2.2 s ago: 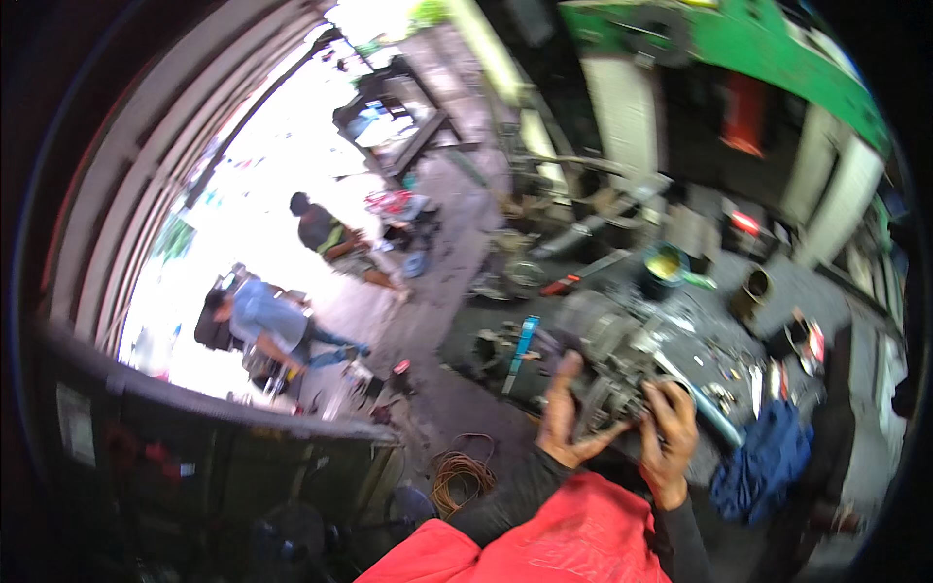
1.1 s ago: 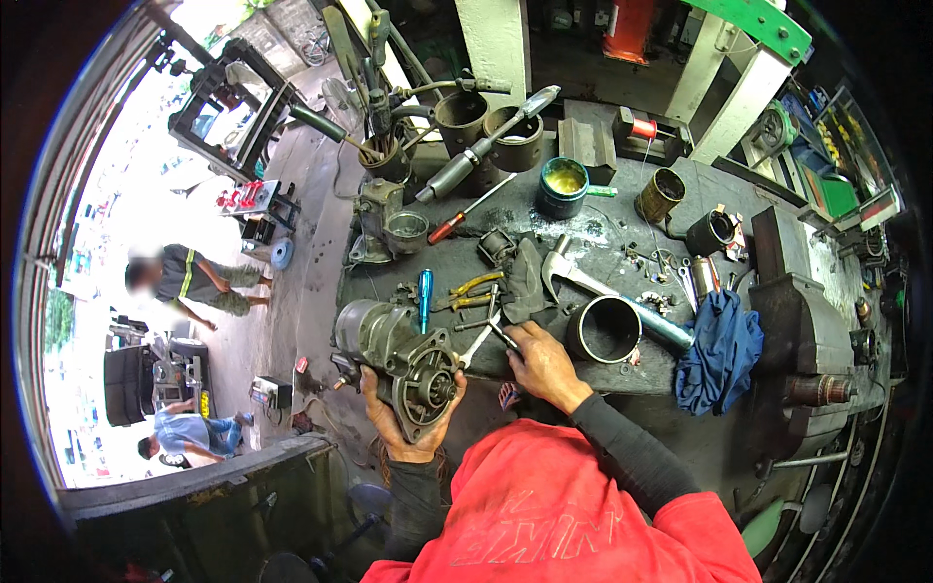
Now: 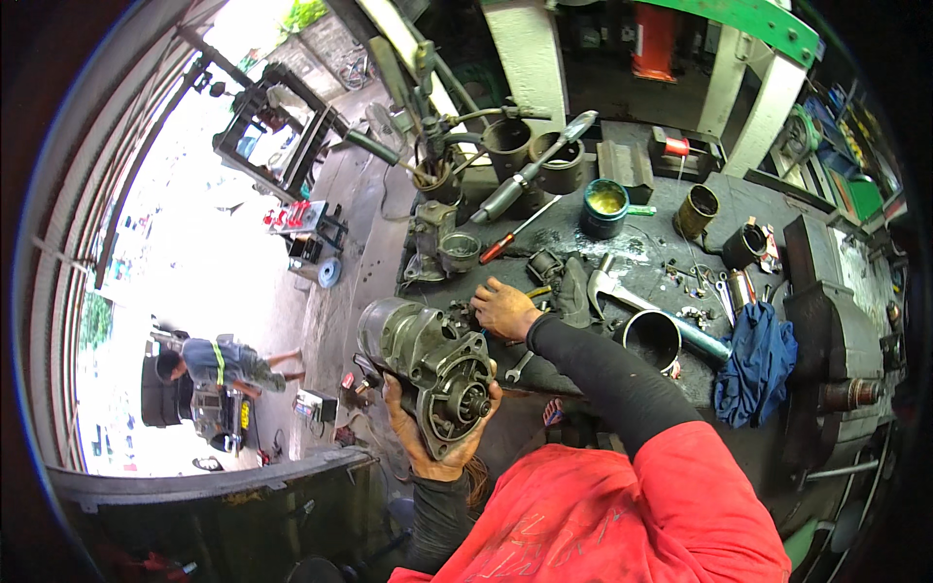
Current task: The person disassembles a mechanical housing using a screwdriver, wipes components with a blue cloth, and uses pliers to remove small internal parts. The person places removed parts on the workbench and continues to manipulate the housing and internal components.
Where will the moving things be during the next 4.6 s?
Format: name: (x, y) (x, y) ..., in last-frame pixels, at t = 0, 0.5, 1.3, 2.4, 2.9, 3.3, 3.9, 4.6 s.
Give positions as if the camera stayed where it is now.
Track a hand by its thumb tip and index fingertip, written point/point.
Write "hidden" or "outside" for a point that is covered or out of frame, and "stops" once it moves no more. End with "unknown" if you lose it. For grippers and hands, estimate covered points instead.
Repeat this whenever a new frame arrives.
grey metal starter motor housing: (426, 364) (508, 312) (601, 288) (607, 318) (613, 313) (650, 302) (676, 298) (630, 315)
blue-handled screwdriver: (546, 339) (714, 369) (779, 375) (738, 408) (740, 409) (774, 418) (783, 413) (755, 404)
left hand: (379, 376)/(449, 341) (456, 318)/(528, 294) (557, 285)/(617, 272) (577, 312)/(616, 310) (586, 300)/(611, 295) (624, 280)/(658, 293) (655, 283)/(681, 290) (602, 304)/(630, 307)
right hand: (487, 323)/(484, 313) (692, 398)/(696, 365) (724, 412)/(737, 377) (731, 419)/(727, 400) (711, 417)/(705, 402) (746, 418)/(740, 406) (760, 427)/(751, 414) (743, 429)/(738, 410)

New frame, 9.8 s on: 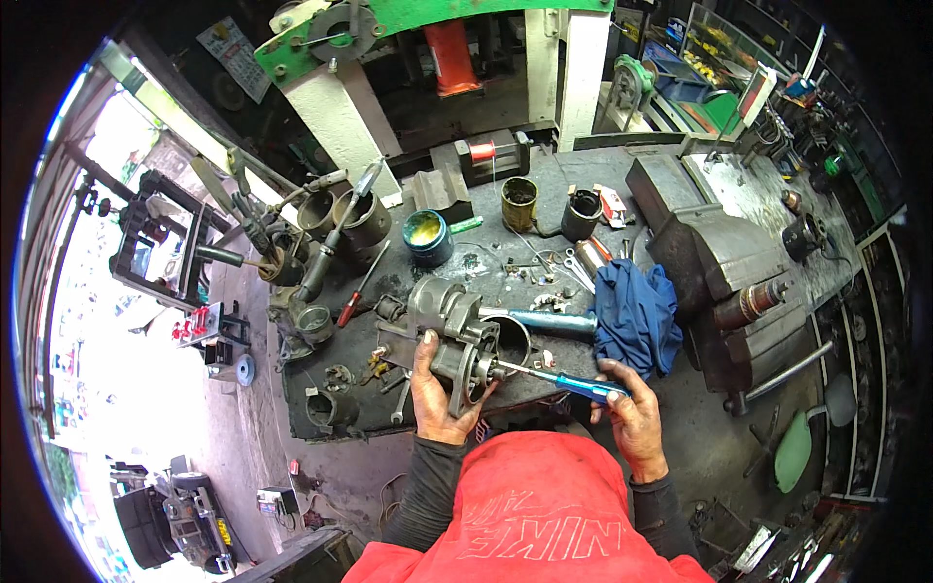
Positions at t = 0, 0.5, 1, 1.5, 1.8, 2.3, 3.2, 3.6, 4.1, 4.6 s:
blue-handled screwdriver: (563, 382) (563, 382) (561, 385) (561, 385) (561, 384) (561, 383) (561, 389) (568, 394) (562, 408) (554, 416)
left hand: (428, 335)/(458, 324) (427, 334)/(459, 324) (431, 336)/(459, 325) (431, 338)/(458, 330) (427, 337)/(460, 327) (429, 337)/(459, 327) (437, 337)/(466, 330) (441, 334)/(468, 329) (448, 337)/(471, 330) (428, 346)/(464, 334)
right hand: (617, 379)/(605, 361) (620, 375)/(609, 359) (611, 378)/(603, 365) (612, 379)/(598, 370) (616, 380)/(602, 368) (618, 377)/(602, 367) (611, 382)/(599, 370) (594, 405)/(595, 386) (575, 430)/(586, 409) (560, 440)/(565, 413)

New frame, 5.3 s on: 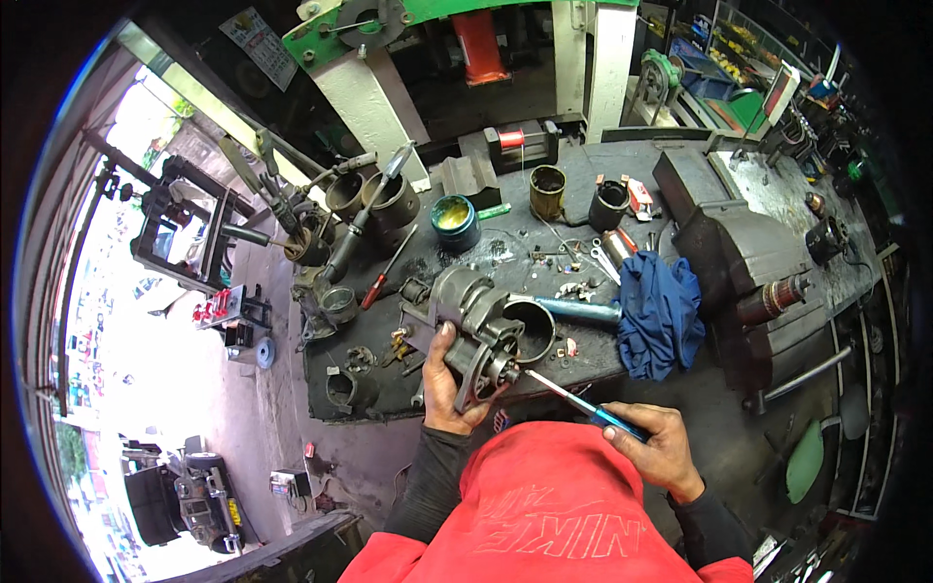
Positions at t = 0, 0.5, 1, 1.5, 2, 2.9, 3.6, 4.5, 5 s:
blue-handled screwdriver: (592, 410) (572, 419) (574, 414) (583, 399) (586, 400) (583, 403) (587, 396) stops
left hand: (440, 325)/(486, 319) (449, 326)/(494, 319) (458, 325)/(489, 320) (450, 319)/(492, 314) (466, 320)/(492, 315) (462, 325)/(487, 320) (466, 320)/(489, 317) stops
right hand: (607, 432)/(605, 406) (589, 443)/(590, 412) (599, 433)/(593, 407) (645, 407)/(633, 383) (649, 401)/(631, 385) (633, 405)/(632, 381) (645, 396)/(635, 371) (638, 400)/(632, 376) (645, 396)/(637, 371)

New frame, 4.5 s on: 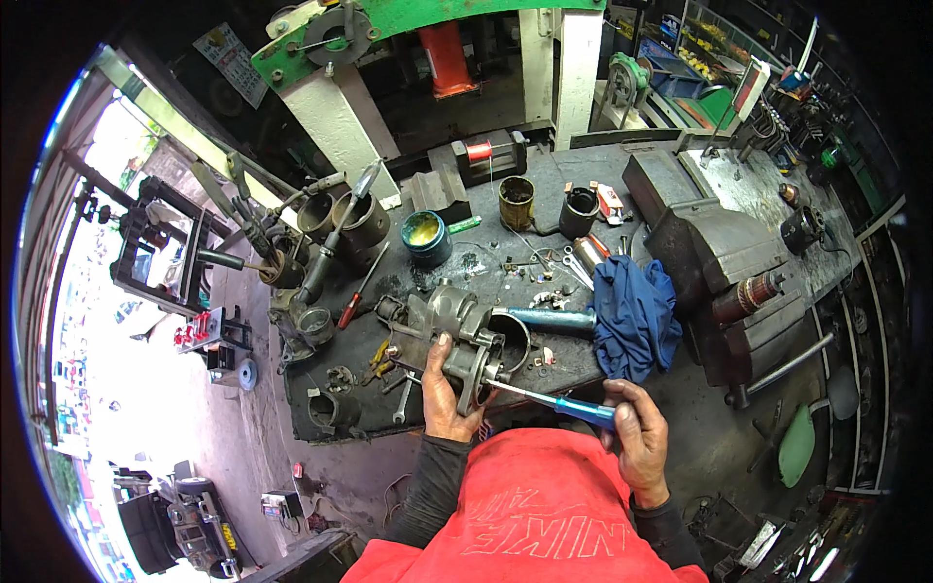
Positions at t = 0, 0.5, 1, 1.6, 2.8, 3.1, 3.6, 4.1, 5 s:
left hand: (442, 337)/(465, 334) (443, 336)/(466, 333) (446, 335)/(465, 330) (449, 334)/(468, 331) (453, 336)/(472, 334) (458, 333)/(476, 330) (460, 333)/(479, 332) (462, 332)/(481, 331) (469, 334)/(485, 333)
right hand: (616, 406)/(610, 382) (623, 401)/(614, 377) (619, 403)/(613, 379) (626, 396)/(615, 383) (621, 399)/(611, 381) (624, 398)/(615, 380) (630, 404)/(618, 383) (623, 406)/(615, 384) (636, 402)/(621, 388)

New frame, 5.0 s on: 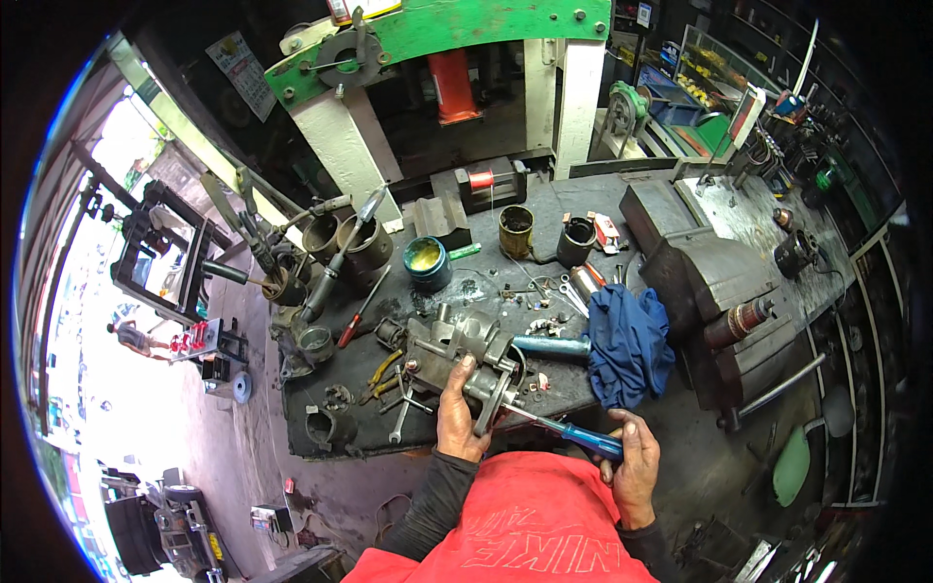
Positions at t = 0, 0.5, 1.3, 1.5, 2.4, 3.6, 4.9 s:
grey metal starter motor housing: (469, 361) (471, 363) (471, 362) (470, 360) (473, 360) (470, 353) (470, 340)
right hand: (628, 425)/(614, 412) (627, 435)/(625, 408) (621, 439)/(619, 409) (628, 437)/(620, 413) (631, 432)/(621, 417) (625, 446)/(614, 424) (568, 463)/(580, 447)

